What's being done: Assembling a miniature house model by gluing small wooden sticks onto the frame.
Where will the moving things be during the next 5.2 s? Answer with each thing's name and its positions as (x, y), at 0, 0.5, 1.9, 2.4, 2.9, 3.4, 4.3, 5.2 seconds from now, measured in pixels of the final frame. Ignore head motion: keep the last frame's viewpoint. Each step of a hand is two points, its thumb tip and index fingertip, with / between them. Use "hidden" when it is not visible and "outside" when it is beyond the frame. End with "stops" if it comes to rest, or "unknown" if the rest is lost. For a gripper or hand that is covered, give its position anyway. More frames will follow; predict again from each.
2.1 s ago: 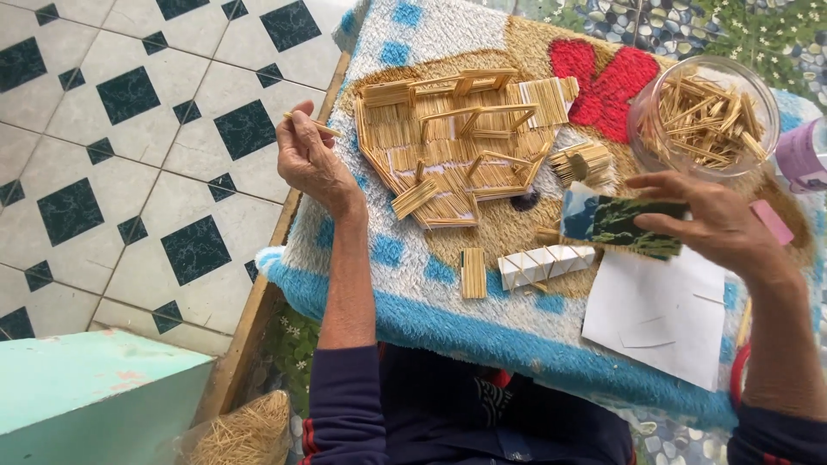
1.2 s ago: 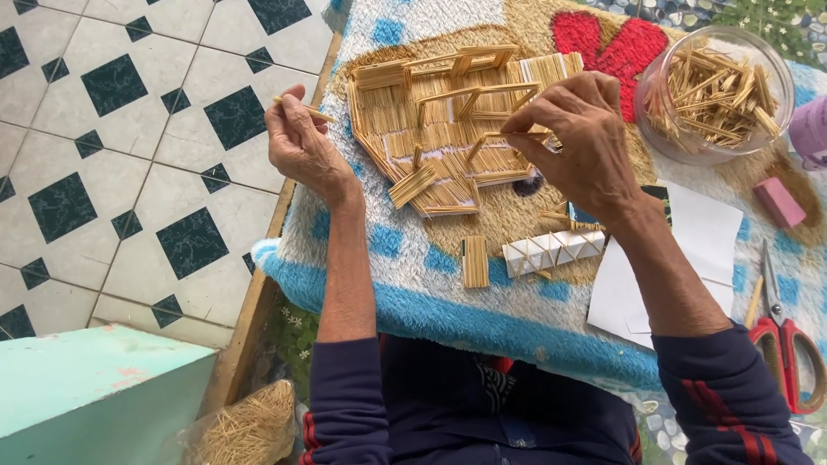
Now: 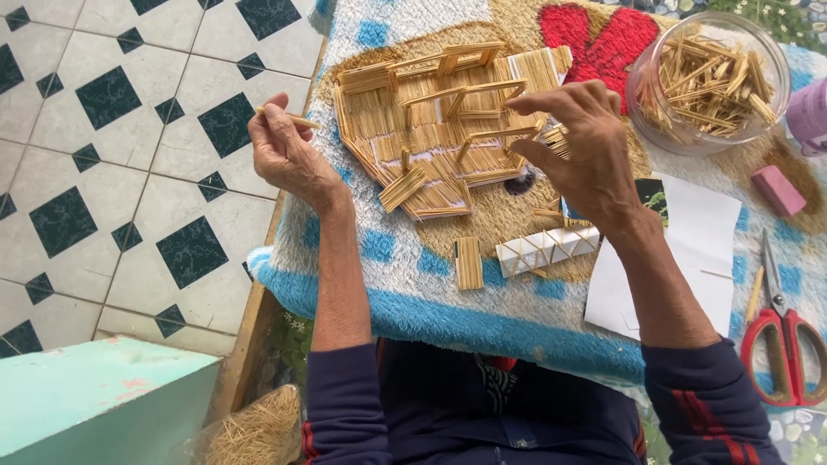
thin wooden stick beam: (288, 118) (296, 127) hidden (527, 227) stops
left hand: (270, 111)/(287, 101) (280, 118)/(255, 99) (543, 200)/(547, 192) (559, 163)/(550, 143) (549, 136)/(539, 124) (548, 130)/(537, 123) (541, 129)/(538, 132) (482, 151)/(476, 141)
right hand: (514, 142)/(519, 105) (560, 138)/(573, 117) (545, 137)/(555, 130) stops

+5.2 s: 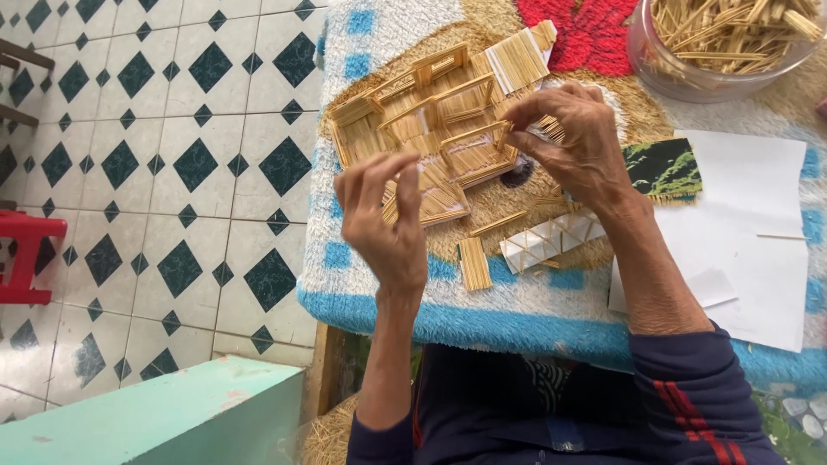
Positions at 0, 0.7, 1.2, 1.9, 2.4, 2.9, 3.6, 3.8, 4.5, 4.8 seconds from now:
thin wooden stick beam: (498, 223) (505, 219) (497, 214) (406, 148) (391, 139) (401, 160) stops
left hand: (413, 166)/(407, 158) (504, 228)/(493, 214) (496, 221)/(485, 214) (399, 152)/(384, 148) (356, 170)/(333, 137) (384, 186)/(362, 169) (369, 184)/(364, 175) (371, 181)/(364, 172) stops
right hand: (505, 136)/(511, 122) (519, 125)/(511, 111) (527, 104)/(525, 100) (410, 157)/(414, 137) (398, 142)/(407, 127) (410, 158)/(415, 150) (408, 165)/(411, 153) stops

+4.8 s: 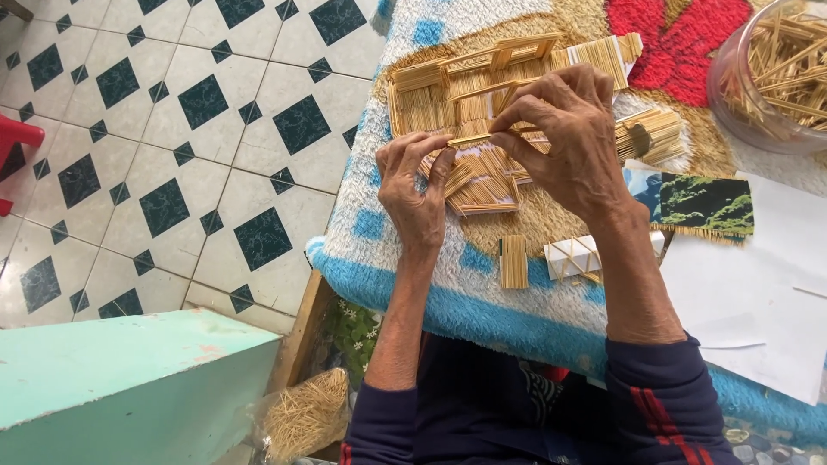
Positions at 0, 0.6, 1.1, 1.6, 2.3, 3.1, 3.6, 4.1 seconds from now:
left hand: (453, 153)/(445, 138) (451, 154)/(443, 135) (432, 145)/(439, 137) (394, 150)/(409, 139) (757, 448)/(730, 400) (748, 435)/(730, 438) (737, 410)/(744, 414) (733, 432)/(707, 434)
right hand: (489, 139)/(500, 127) (493, 139)/(504, 113) (604, 53)/(600, 52) (533, 78)/(540, 66) (784, 232)/(793, 226) (739, 215)/(742, 206) (745, 191)/(747, 185) (689, 208)/(695, 145)

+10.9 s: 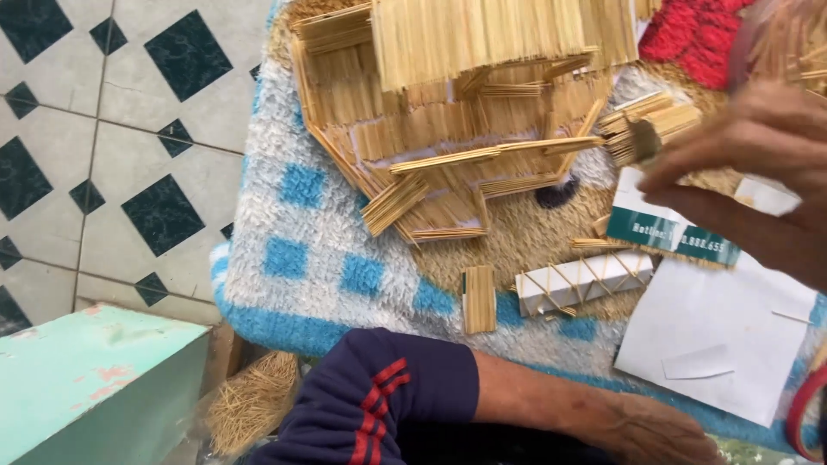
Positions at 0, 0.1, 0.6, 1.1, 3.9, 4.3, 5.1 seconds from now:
stick roof panel with green and white Hotline backing: (672, 222) (672, 222) (704, 215) (736, 192) outside outside outside
left hand: outside outside (704, 463)/(677, 463) outside (693, 454)/(677, 458) outside outside
right hand: (656, 203)/(650, 176) (699, 207)/(700, 191) (705, 272)/(724, 200) (809, 208)/(796, 199) outside/(748, 204) outside outside/(685, 428)

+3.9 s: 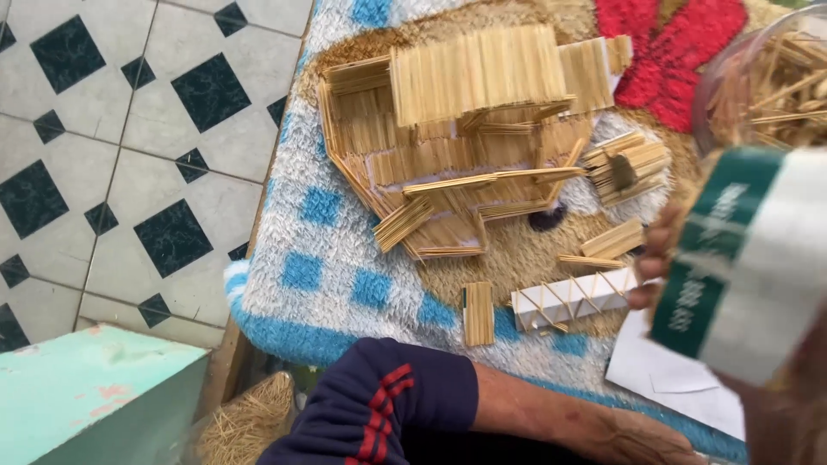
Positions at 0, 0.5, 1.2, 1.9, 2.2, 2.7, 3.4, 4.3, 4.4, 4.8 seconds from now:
stick roof panel with green and white Hotline backing: (737, 265) outside (628, 456) (560, 209) (514, 164) (511, 178) (507, 174) stops
left hand: outside outside outside/(607, 434) (423, 217)/(434, 142) (419, 170)/(390, 101) (427, 161)/(383, 114) (427, 155)/(385, 114) (425, 143)/(379, 102) (424, 144)/(381, 105) (413, 150)/(379, 117)
right hand: (813, 279)/(674, 207) outside outside/(640, 407) (690, 212)/(695, 134) (619, 162)/(650, 91) (604, 165)/(627, 104) (595, 166)/(617, 104) (590, 158)/(611, 103) (590, 159)/(611, 107) (592, 164)/(608, 111)

